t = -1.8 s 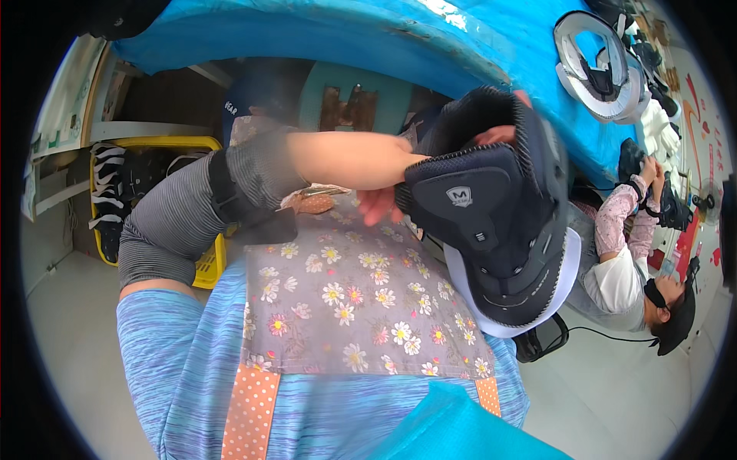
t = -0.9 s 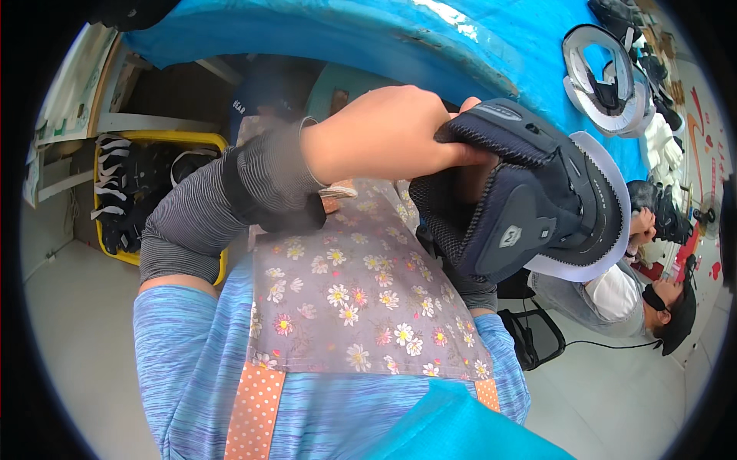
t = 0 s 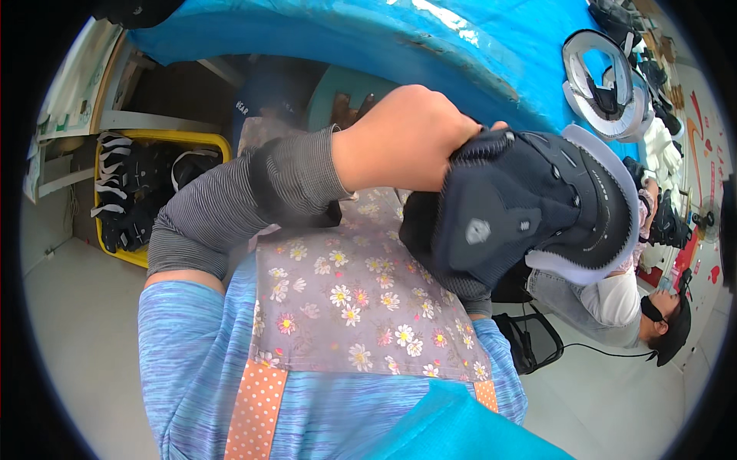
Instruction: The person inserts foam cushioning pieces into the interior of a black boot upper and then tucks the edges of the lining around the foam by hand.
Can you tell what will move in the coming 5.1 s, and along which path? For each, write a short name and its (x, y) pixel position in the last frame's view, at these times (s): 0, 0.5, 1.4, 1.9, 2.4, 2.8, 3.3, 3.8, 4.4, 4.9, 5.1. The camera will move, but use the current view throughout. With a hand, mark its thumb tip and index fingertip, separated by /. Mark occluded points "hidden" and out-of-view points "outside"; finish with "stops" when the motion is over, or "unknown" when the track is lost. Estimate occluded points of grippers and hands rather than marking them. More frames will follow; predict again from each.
black boot upper with padded mesh collar: (530, 207) (515, 218) (503, 162) (461, 144) (385, 73) (403, 65) (395, 45) (374, 19) (258, 64) (252, 149) (275, 165)
left hand: (463, 169)/(455, 149) (477, 165)/(500, 128) (451, 111)/(465, 76) (458, 130)/(489, 102) (339, 84)/(352, 68) (336, 90)/(356, 67) (390, 42)/(411, 48) (356, 6)/(368, 2) outside/(374, 8) (321, 8)/outside (346, 23)/(355, 15)
right hand: (512, 154)/(517, 123) (501, 147)/(510, 120) (484, 121)/(494, 99) (448, 103)/(459, 82) (461, 78)/(485, 58) (502, 60)/(479, 58) (531, 34)/(510, 28) (470, 33)/(486, 32) (399, 93)/(455, 68) (387, 89)/(423, 66) (409, 79)/(447, 66)

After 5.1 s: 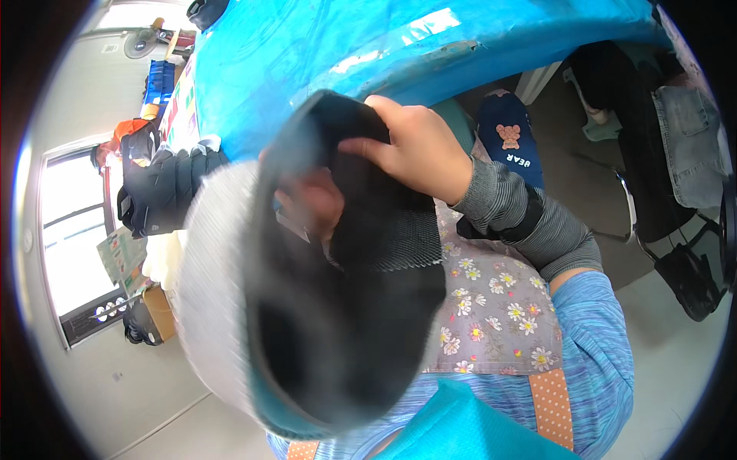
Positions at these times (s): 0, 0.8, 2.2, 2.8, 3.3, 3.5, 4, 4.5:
black boot upper with padded mesh collar: (317, 264) (436, 180) (488, 145) (501, 175) (479, 183) (493, 188) (484, 168) (471, 187)
left hand: (294, 161)/(295, 150) (355, 173)/(361, 141) (403, 143)/(410, 146) (416, 156)/(424, 164) (433, 185)/(410, 166) (435, 178)/(409, 156) (413, 152)/(402, 133) (450, 192)/(430, 181)
right hand: (348, 157)/(367, 114) (388, 120)/(377, 84) (425, 123)/(415, 109) (420, 137)/(410, 88) (423, 152)/(408, 121) (442, 128)/(436, 111) (407, 122)/(413, 79) (406, 141)/(428, 145)

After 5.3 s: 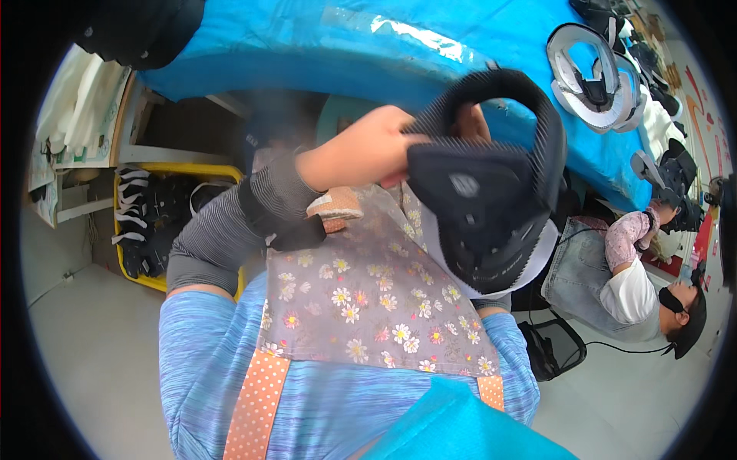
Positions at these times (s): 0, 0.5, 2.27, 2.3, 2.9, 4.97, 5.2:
black boot upper with padded mesh collar: (486, 190) (516, 96) hidden hidden hidden hidden hidden
left hand: (440, 149)/(418, 168) (396, 85)/(404, 110) unknown
right hand: (464, 112)/(448, 108) (487, 136)/(495, 107) unknown

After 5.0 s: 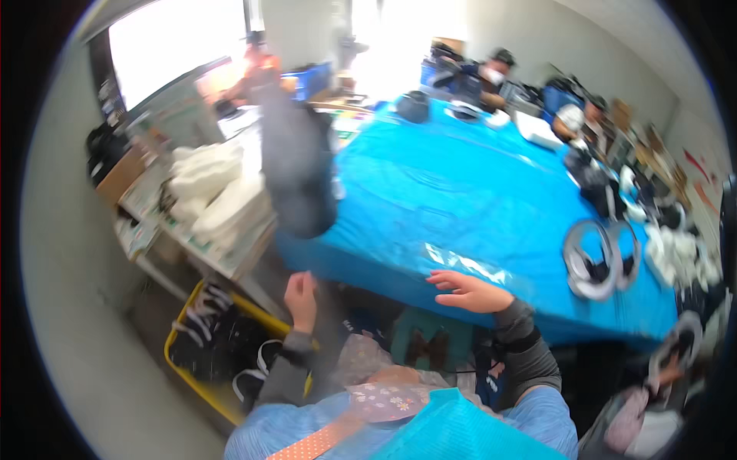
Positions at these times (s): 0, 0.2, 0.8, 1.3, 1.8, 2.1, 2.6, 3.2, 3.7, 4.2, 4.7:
black boot upper with grey lining: (590, 260) (590, 260) (590, 260) (570, 225) (475, 251) stops
bunch of white foam pieces: hidden hidden hidden hidden (238, 225) (238, 225) (238, 225) (242, 223) (243, 216) (212, 235) (357, 204)
left hand: (306, 261)/(303, 260) (356, 273)/(356, 283) (421, 242)/(416, 228) (421, 240)/(417, 231) (421, 247)/(422, 240) (253, 252)/(242, 256) (202, 238)/(197, 237) (211, 242)/(214, 244) (224, 230)/(214, 227) (190, 271)/(182, 270) (345, 246)/(306, 231)
right hand: (434, 294)/(424, 275) (518, 306)/(509, 299) (592, 287)/(604, 295) (589, 263)/(595, 254) (527, 277)/(522, 262) (524, 273)/(523, 268) stops

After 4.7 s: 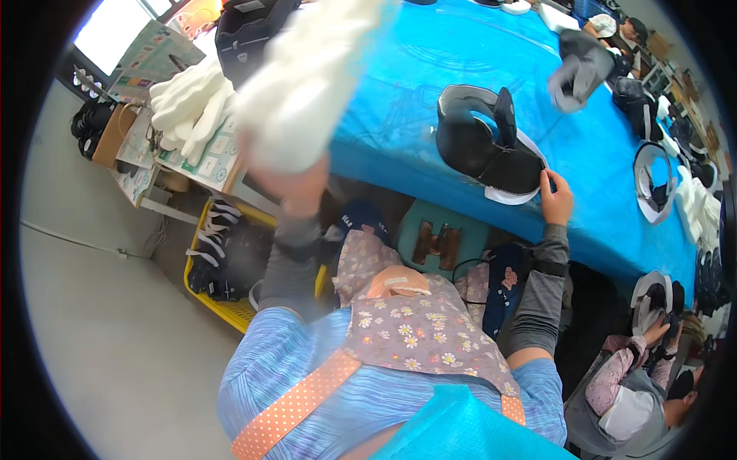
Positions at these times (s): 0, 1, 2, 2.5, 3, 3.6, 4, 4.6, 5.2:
black boot upper with grey lining: (489, 144) (451, 129) stops
bunch of white foam pieces: (311, 80) (384, 104) stops
yellow plastic basket of boot uppers: (236, 264) (236, 264) (236, 264) (236, 264) (236, 264) (236, 264) (236, 264) (236, 264) (264, 276)
left hand: (321, 135)/(269, 124) (296, 131)/(302, 115) (266, 236)/(267, 232) (318, 212)/(308, 201) (362, 133)/(346, 143) (356, 137)/(355, 137) (336, 128)/(342, 120) (344, 132)/(357, 120) (331, 252)/(329, 248)
right hand: (546, 174)/(547, 171) (411, 157)/(411, 128) (421, 149)/(424, 130) (425, 149)/(430, 135) (427, 149)/(434, 136) (431, 145)/(438, 134) (430, 143)/(438, 131) (429, 143)/(437, 131) (425, 148)/(432, 136)

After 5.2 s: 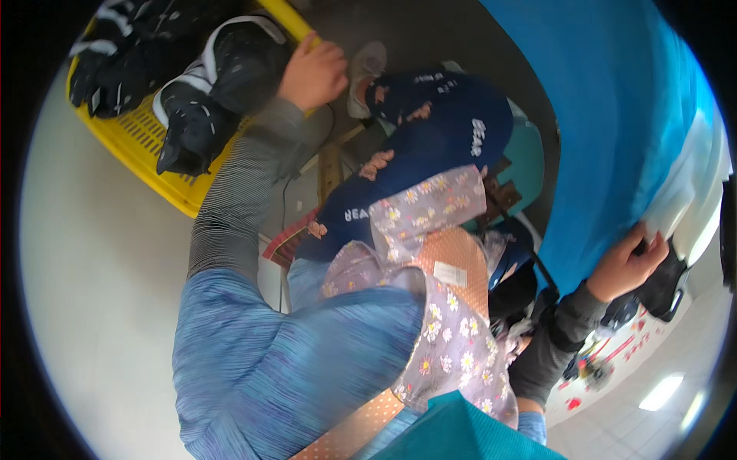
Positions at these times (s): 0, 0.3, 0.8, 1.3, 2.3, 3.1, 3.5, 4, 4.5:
yellow plastic basket of boot uppers: (190, 92) (184, 76) (160, 87) (154, 100) (164, 93) (180, 130) (188, 126) (204, 146) (200, 141)
left hand: (341, 74)/(341, 65) (306, 99)/(307, 92) (252, 156)/(253, 148) (254, 164)/(255, 153) (253, 172)/(253, 165) (266, 176)/(267, 165) (264, 179)/(267, 166) (261, 176)/(261, 156) (265, 178)/(265, 166)
right hand: (643, 224)/(655, 229) (642, 226)/(653, 231) (642, 223)/(653, 227) (641, 221)/(656, 227) (645, 245)/(655, 253) (642, 210)/(673, 249) (646, 217)/(675, 255) (653, 218)/(679, 256) (646, 215)/(676, 257)

